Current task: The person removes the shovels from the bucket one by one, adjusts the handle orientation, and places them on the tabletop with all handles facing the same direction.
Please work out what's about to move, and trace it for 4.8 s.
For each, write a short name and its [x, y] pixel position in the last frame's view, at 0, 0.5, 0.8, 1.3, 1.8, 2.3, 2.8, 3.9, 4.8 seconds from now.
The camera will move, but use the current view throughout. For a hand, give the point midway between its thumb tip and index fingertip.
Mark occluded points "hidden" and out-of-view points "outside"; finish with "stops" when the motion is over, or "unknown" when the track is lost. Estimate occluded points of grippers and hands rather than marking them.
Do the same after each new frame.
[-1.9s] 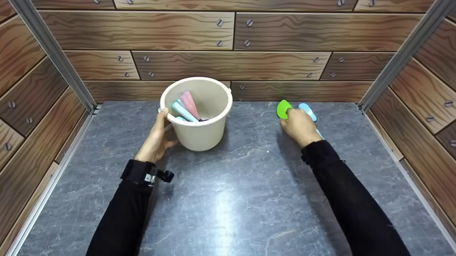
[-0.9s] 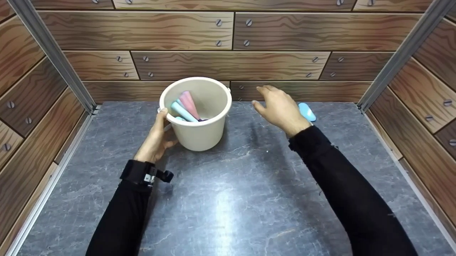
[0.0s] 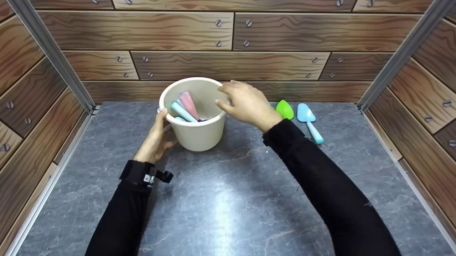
light blue toy shovel: [180, 119] [180, 119] [180, 119] [180, 119] [180, 119] [178, 118] [180, 114] [184, 112] [192, 105]
right hand: [225, 100] [208, 108] [200, 114] [197, 126] [189, 127] [186, 125] [188, 120] [192, 108] [208, 96]

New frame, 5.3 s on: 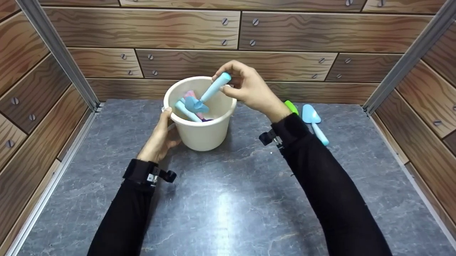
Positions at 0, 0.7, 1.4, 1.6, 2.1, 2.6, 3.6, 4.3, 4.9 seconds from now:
light blue toy shovel: [206, 96] [229, 81] [254, 75] [260, 77] [267, 85] [270, 95] [272, 107] [272, 111] [270, 115]
right hand: [225, 88] [251, 76] [278, 73] [281, 76] [286, 84] [286, 94] [284, 107] [282, 116] [279, 126]

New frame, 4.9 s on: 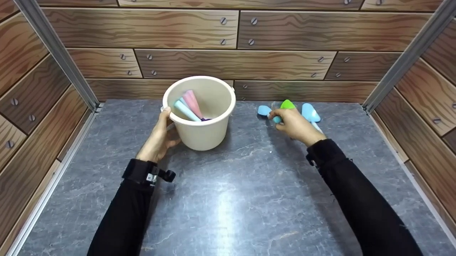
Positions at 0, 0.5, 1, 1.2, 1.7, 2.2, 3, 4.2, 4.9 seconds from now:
right hand: [279, 125] [275, 131] [273, 137] [273, 138] [272, 136] [271, 130] [262, 109] [228, 97] [212, 104]

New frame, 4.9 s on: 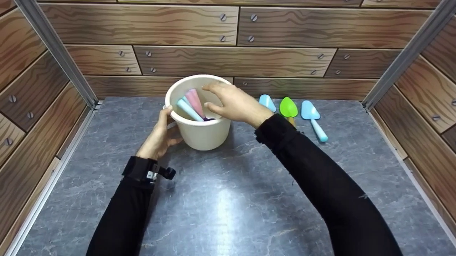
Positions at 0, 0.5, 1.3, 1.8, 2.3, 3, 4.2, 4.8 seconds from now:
purple toy shovel with pink handle: [199, 107] [199, 107] [198, 106] [198, 105] [204, 112] [208, 115] [212, 101] [215, 89]
right hand: [212, 101] [206, 104] [198, 107] [199, 108] [203, 106] [206, 105] [212, 86] [218, 73]

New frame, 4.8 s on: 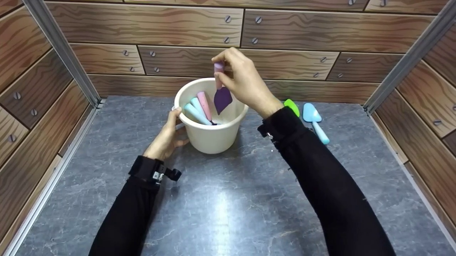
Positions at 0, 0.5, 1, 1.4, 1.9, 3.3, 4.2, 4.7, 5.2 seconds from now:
purple toy shovel with pink handle: [221, 89] [224, 80] [235, 73] [249, 68] [264, 73] [265, 102] [260, 112] [260, 114] [259, 117]
right hand: [223, 74] [230, 66] [243, 57] [260, 52] [273, 59] [274, 93] [273, 106] [273, 112] [270, 120]

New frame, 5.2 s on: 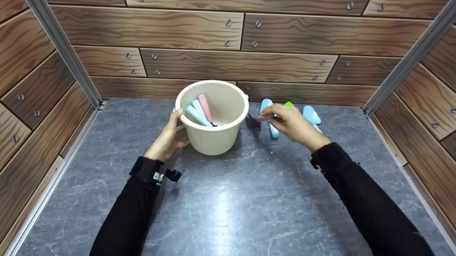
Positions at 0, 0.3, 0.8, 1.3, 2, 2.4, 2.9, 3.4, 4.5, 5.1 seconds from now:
right hand: [270, 122] [267, 128] [263, 137] [260, 139] [256, 140] [256, 141] [258, 128] [259, 114] [239, 101] [220, 108]

